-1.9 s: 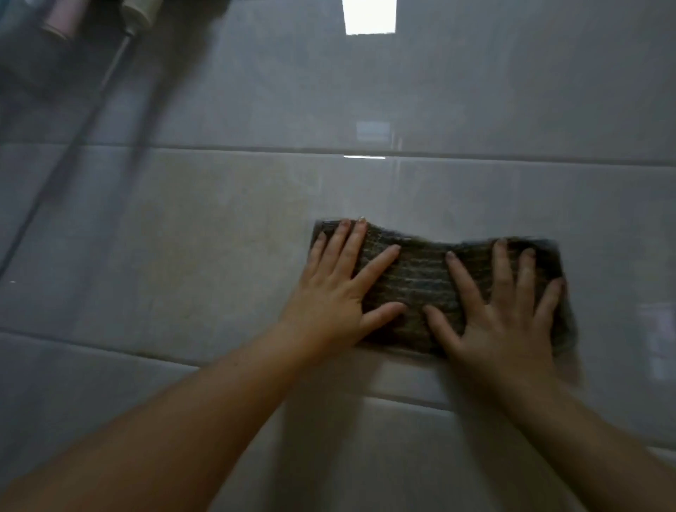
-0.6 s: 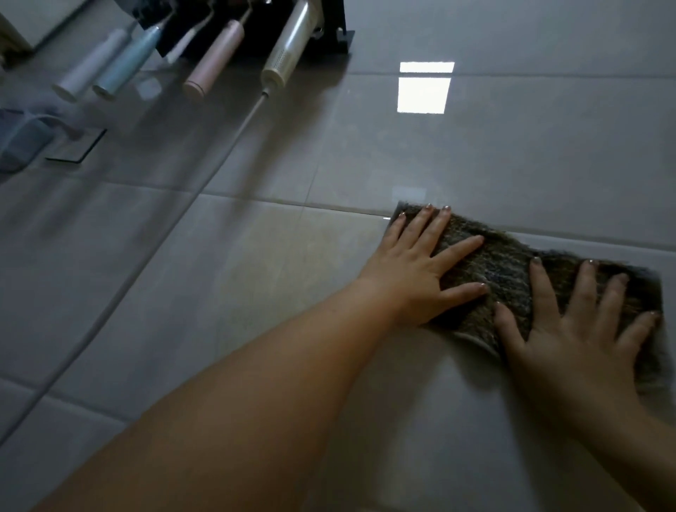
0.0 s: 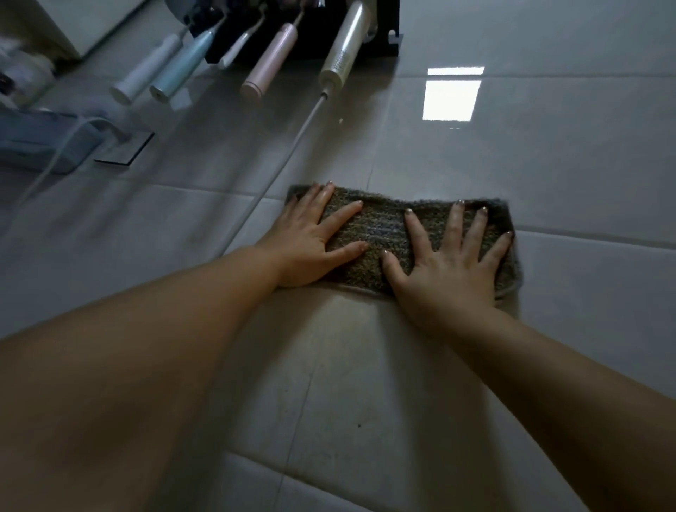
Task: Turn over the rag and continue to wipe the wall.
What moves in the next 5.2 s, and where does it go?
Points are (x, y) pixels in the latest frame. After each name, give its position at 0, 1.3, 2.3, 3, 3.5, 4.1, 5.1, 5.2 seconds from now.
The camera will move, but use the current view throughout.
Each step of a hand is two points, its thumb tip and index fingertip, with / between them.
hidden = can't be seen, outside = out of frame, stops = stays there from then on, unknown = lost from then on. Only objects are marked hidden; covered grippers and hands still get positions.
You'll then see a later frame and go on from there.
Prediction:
gray striped rag: (399, 246) (326, 325) (427, 379) (522, 493) (395, 348) outside outside outside
left hand: (364, 249)/(359, 202) (285, 331)/(286, 268) (377, 383)/(363, 302) (482, 494)/(450, 392) (353, 362)/(346, 290) outside outside outside
right hand: (385, 253)/(411, 208) (311, 339)/(338, 284) (417, 395)/(444, 333) (527, 511)/(547, 422) (391, 367)/(419, 303) outside outside outside

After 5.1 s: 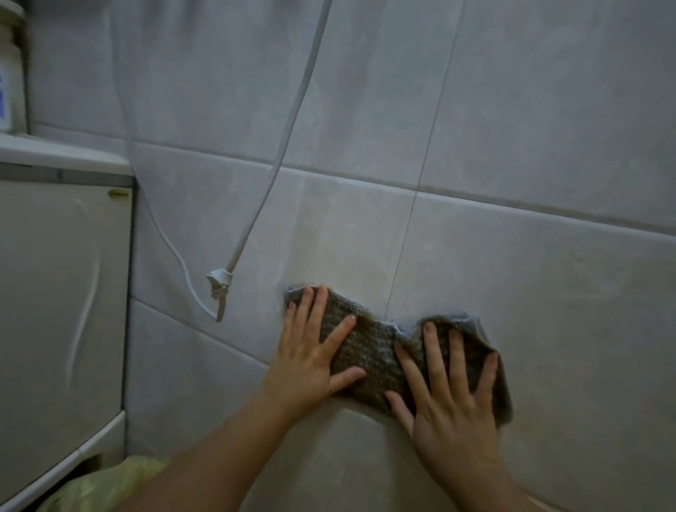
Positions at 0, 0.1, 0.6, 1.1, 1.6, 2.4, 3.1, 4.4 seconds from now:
gray striped rag: (393, 364) (393, 358) (369, 357) (434, 413) (484, 349) (611, 355) (673, 359) outside
left hand: (362, 363)/(351, 310) (361, 346)/(350, 293) (341, 355)/(327, 307) (400, 412)/(384, 356) (454, 346)/(436, 289) (566, 349)/(571, 280) (629, 346)/(632, 269) outside/(621, 445)
right hand: (393, 387)/(405, 341) (395, 362)/(408, 317) (372, 376)/(386, 330) (437, 432)/(455, 377) (483, 373)/(510, 324) (599, 386)/(643, 319) (668, 369)/outside outside

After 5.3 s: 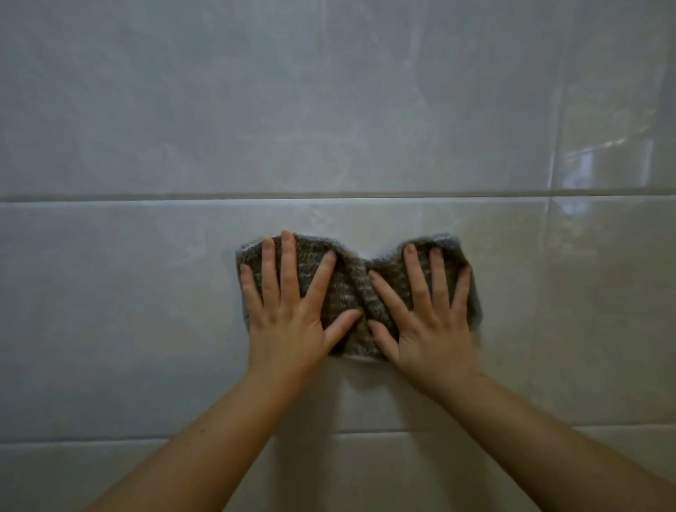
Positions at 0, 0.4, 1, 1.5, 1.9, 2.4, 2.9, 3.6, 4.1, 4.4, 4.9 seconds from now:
gray striped rag: (359, 299) (429, 275) (464, 254) (411, 381) (330, 399) (440, 406) (463, 302) (463, 426) outside outside outside
left hand: (355, 299)/(328, 243) (421, 287)/(398, 232) (451, 272)/(433, 220) (398, 384)/(385, 333) (327, 403)/(301, 353) (437, 415)/(415, 363) (461, 313)/(445, 260) (466, 425)/(460, 383) (534, 502)/(536, 489) outside outside
right hand: (374, 307)/(382, 257) (445, 292)/(463, 247) (470, 270)/(495, 225) (421, 386)/(447, 347) (349, 410)/(354, 365) (455, 417)/(457, 374) (480, 316)/(497, 272) (491, 443)/(491, 399) outside outside outside

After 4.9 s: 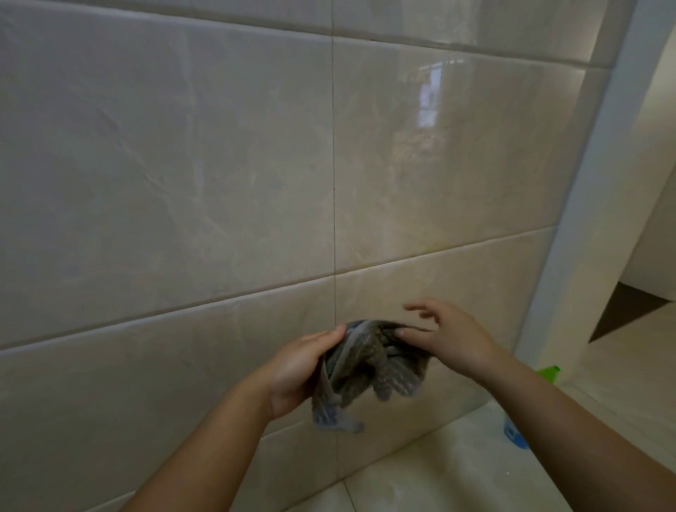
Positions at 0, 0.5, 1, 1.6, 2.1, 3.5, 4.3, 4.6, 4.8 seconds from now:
gray striped rag: (368, 364) (370, 384) (372, 311) (284, 175) (224, 128) (280, 263) (355, 172) (343, 122) (320, 74)
left hand: (348, 328)/(368, 342) (369, 336)/(389, 351) (276, 275)/(276, 293) (156, 142)/(128, 78) (96, 61)/(25, 15) (263, 275)/(258, 230) (337, 188)/(331, 140) (326, 135)/(315, 73) (307, 83)/(293, 12)
right hand: (396, 325)/(404, 323) (382, 323)/(393, 355) (470, 275)/(465, 273) (372, 163)/(392, 138) (331, 98)/(350, 84) (283, 253)/(305, 217) (352, 168)/(370, 124) (338, 115)/(357, 61) (319, 53)/outside

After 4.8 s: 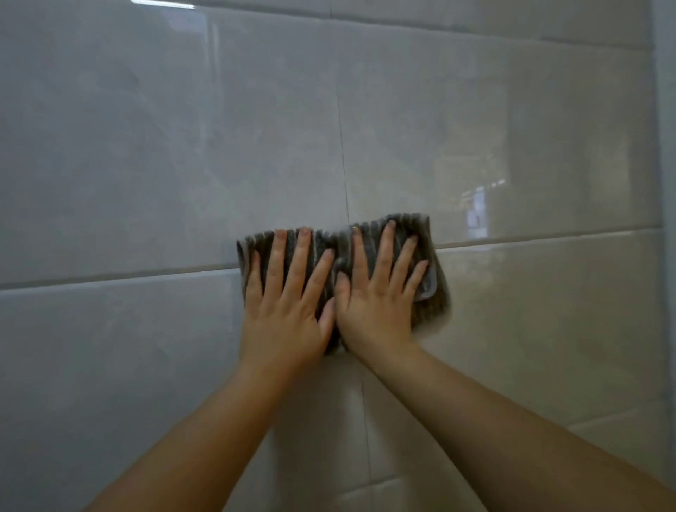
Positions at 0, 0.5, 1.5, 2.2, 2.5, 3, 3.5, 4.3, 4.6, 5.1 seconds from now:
gray striped rag: (341, 286) (421, 284) (425, 353) (395, 434) (459, 431) (474, 295) (494, 325) (561, 270) (577, 326) (604, 286)
left hand: (329, 296)/(317, 246) (415, 296)/(406, 249) (413, 377)/(402, 326) (384, 453)/(371, 401) (453, 451)/(440, 400) (467, 316)/(454, 267) (491, 341)/(480, 293) (572, 289)/(564, 242) (579, 338)/(576, 293) (618, 306)/(613, 259)
right hand: (340, 270)/(363, 226) (424, 276)/(439, 235) (421, 343)/(445, 302) (389, 420)/(401, 374) (456, 422)/(468, 378) (471, 287)/(494, 245) (492, 315)/(502, 275) (569, 266)/(588, 232) (577, 319)/(592, 287) (613, 282)/(634, 252)

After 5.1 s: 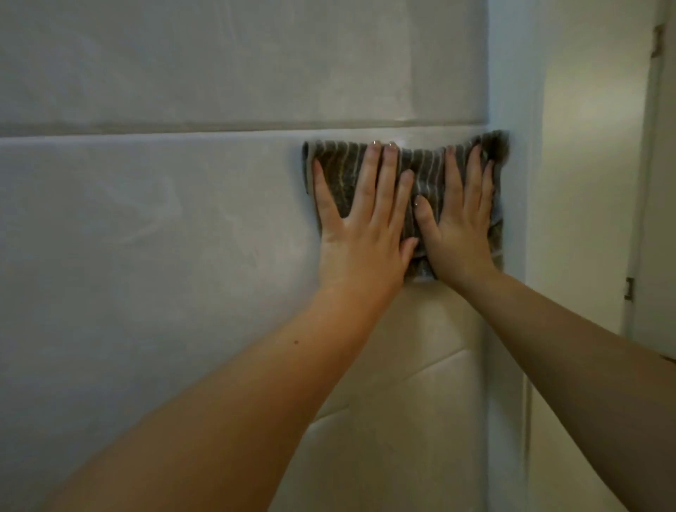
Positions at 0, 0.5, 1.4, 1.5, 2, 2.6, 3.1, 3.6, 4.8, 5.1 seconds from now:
gray striped rag: (407, 209) (323, 325) (402, 344) (413, 346) (313, 435) (371, 412) (402, 406) (422, 484) outside outside
left hand: (416, 235)/(407, 165) (324, 348)/(312, 281) (400, 368)/(391, 310) (410, 367)/(404, 312) (293, 461)/(286, 400) (366, 442)/(361, 387) (383, 435)/(386, 384) outside/(406, 463) outside outside
right hand: (418, 202)/(451, 160) (336, 305)/(374, 260) (406, 330)/(435, 288) (418, 330)/(448, 293) (318, 411)/(362, 367) (401, 373)/(434, 342) (426, 367)/(461, 336) (442, 449)/(472, 422) (217, 510)/(276, 454) outside/(262, 471)

